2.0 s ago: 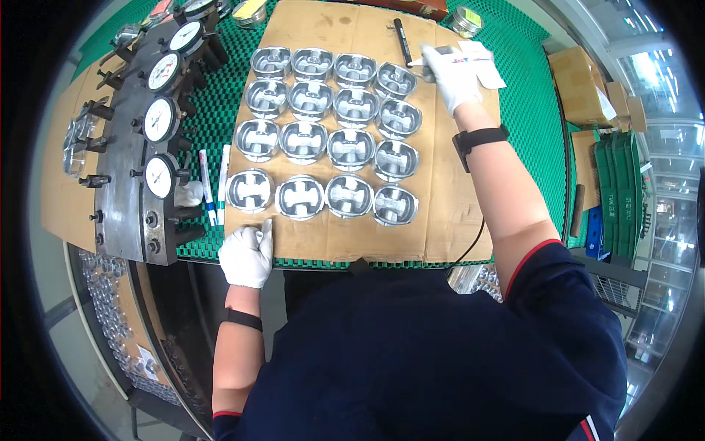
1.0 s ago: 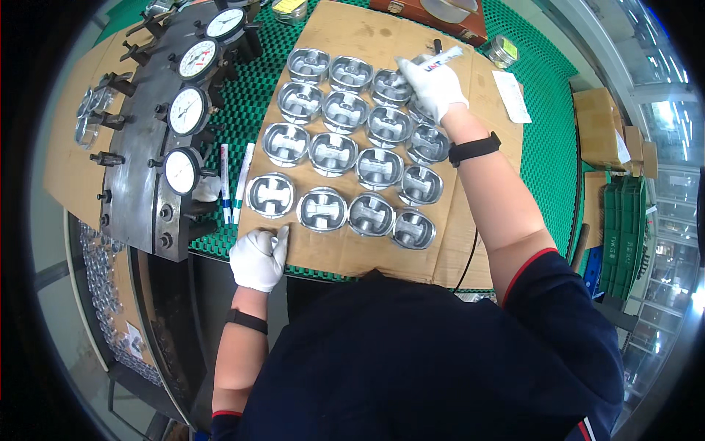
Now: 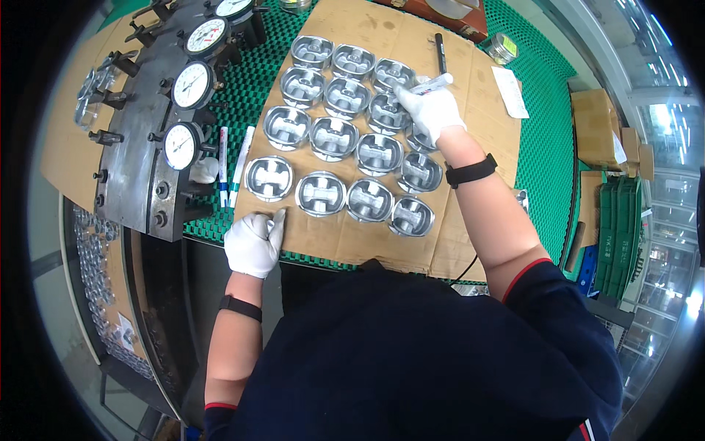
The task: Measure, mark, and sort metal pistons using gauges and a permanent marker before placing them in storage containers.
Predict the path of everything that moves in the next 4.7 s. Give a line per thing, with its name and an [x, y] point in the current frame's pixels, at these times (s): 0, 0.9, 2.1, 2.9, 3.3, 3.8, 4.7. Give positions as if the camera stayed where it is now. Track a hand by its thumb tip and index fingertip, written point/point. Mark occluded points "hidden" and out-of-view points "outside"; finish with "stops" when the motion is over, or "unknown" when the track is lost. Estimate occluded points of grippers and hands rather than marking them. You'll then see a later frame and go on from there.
white paint marker: [424, 87] [416, 127] [414, 157] [409, 99] [387, 96] [428, 70] [435, 40]
right hand: [395, 89]/[408, 92] [380, 136]/[388, 124] [378, 156]/[376, 167] [367, 105]/[371, 118] [341, 109]/[357, 104] [393, 60]/[393, 73] [406, 31]/[401, 40]

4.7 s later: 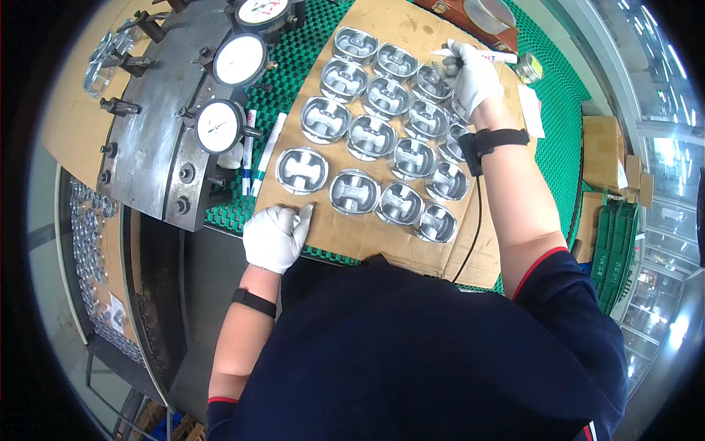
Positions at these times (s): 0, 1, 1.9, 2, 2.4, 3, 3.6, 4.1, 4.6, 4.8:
white paint marker: [477, 55] [461, 34] [422, 20] [429, 21] [390, 47] [396, 68] [372, 81] [340, 147] [397, 135] [414, 212]
left hand: [308, 213]/[293, 223] [309, 214]/[293, 222] [310, 213]/[294, 224] [310, 213]/[295, 223] [311, 212]/[295, 222] [310, 213]/[294, 224] [311, 211]/[294, 224] [314, 210]/[295, 223] [318, 217]/[301, 227] [349, 245]/[331, 243]
right hand: [450, 41]/[444, 49] [430, 29]/[423, 38] [381, 24]/[377, 38] [389, 23]/[382, 35] [355, 63]/[362, 75] [361, 76]/[363, 88] [344, 96]/[346, 105] [307, 170]/[314, 173] [351, 150]/[350, 157] [377, 220]/[367, 232]

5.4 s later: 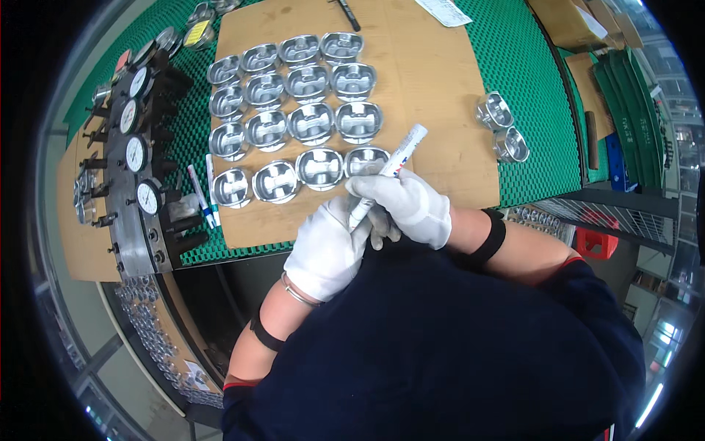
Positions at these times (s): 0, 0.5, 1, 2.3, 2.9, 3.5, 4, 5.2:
white paint marker: [389, 171] [553, 160] [559, 179] stops
bunch of four metal pistons: [251, 159] [241, 163] [247, 162] [325, 229] [507, 308] [492, 294] [484, 302] [486, 295]
bunch of four metal pistons: [339, 144] [339, 144] [339, 144] [498, 294] [503, 344] [505, 301] stops
left hand: [371, 225]/[368, 218] [263, 184]/[240, 139] [260, 175]/[252, 154] [391, 229]/[392, 216] [507, 312]/[508, 304] [492, 299]/[492, 294] [486, 304]/[484, 304] [468, 288]/[479, 273]
right hand: [353, 184]/[355, 213] [554, 162]/[553, 142] [373, 169]/[372, 126] [493, 307]/[494, 287] [502, 342]/[503, 339] [507, 299]/[503, 299] [502, 313]/[510, 316] [480, 339]/[488, 333]

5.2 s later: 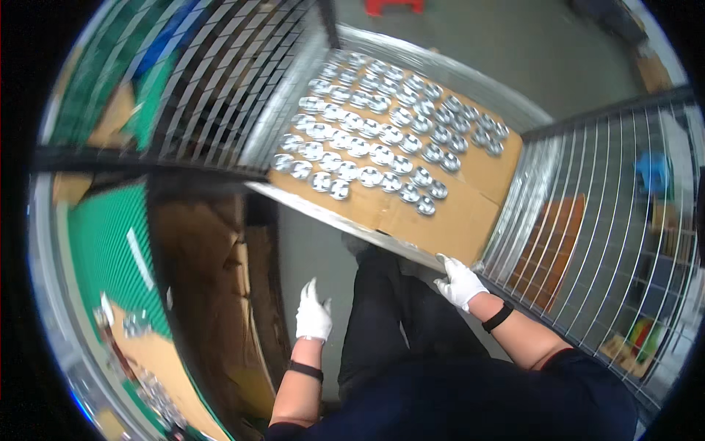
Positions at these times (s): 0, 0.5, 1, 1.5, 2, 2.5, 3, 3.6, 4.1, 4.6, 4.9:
bunch of four metal pistons: hidden [158, 419] [168, 405] [189, 414] [205, 420] [248, 356] [390, 220] [371, 221] [369, 216] [367, 219] [402, 222]
bunch of four metal pistons: hidden [148, 394] [153, 384] [164, 375] [168, 402] [401, 273] [486, 193] [483, 171] stops
left hand: [329, 300]/[315, 278] [176, 395]/[167, 397] [177, 401]/[164, 398] [195, 410]/[189, 404] [212, 424]/[206, 418] [252, 365]/[243, 340] [385, 227]/[388, 223] [373, 225]/[374, 224] [371, 219]/[374, 215] [375, 231]/[372, 218] [418, 232]/[421, 227]
right hand: [439, 281]/[444, 254] [212, 350]/[192, 327] [162, 392]/[154, 382] [173, 383]/[171, 377] [177, 407]/[175, 405] [410, 288]/[411, 270] [482, 192]/[487, 188] [481, 174]/[480, 166] [476, 180]/[491, 163] [454, 207]/[466, 188] [447, 217]/[450, 208]

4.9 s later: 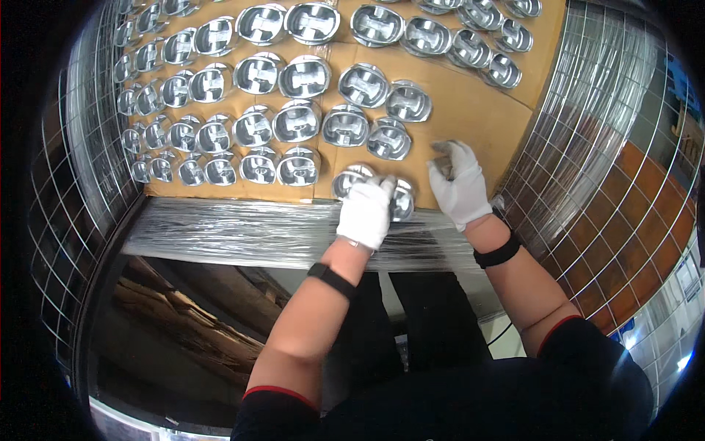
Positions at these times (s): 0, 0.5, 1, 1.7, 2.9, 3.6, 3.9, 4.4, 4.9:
bunch of four metal pistons: [347, 185] [330, 176] [320, 169] [320, 169] hidden hidden hidden hidden hidden
left hand: [380, 197]/[386, 180] [362, 183]/[363, 164] [311, 352]/[283, 339] [337, 430]/[314, 429] outside [305, 437]/[303, 437] outside [345, 433]/[346, 436] [414, 409]/[425, 405]
right hand: [433, 167]/[437, 143] [391, 190]/[398, 173] [438, 206]/[447, 175] [386, 437]/[382, 420] outside outside outside outside outside

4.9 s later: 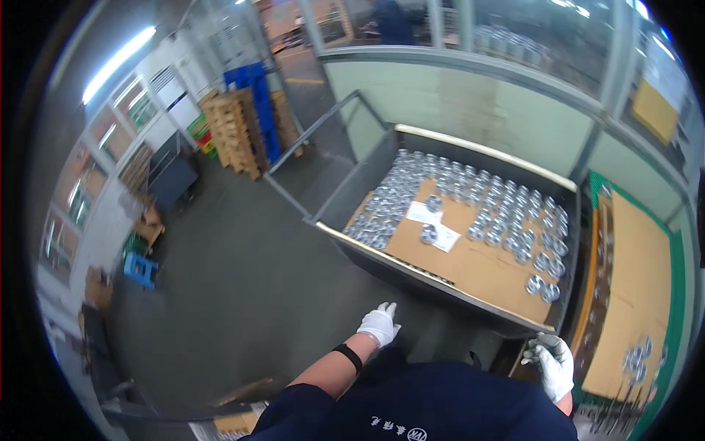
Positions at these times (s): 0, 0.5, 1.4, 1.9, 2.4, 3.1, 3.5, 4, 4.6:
left hand: [399, 326]/[393, 304] [286, 317]/[280, 309] [220, 257]/[219, 264] [217, 205]/[217, 208] [235, 168]/[235, 172] [266, 123]/[267, 126] [276, 106]/[276, 108] [293, 93]/[292, 96] [297, 78]/[299, 87]
right hand: [541, 348]/[540, 338] [287, 243]/[288, 239] [217, 170]/[219, 171] [241, 143]/[248, 143] [283, 112]/[289, 114] [307, 88]/[310, 90] [318, 84]/[321, 86] [330, 85]/[333, 89] [334, 86]/[338, 92]

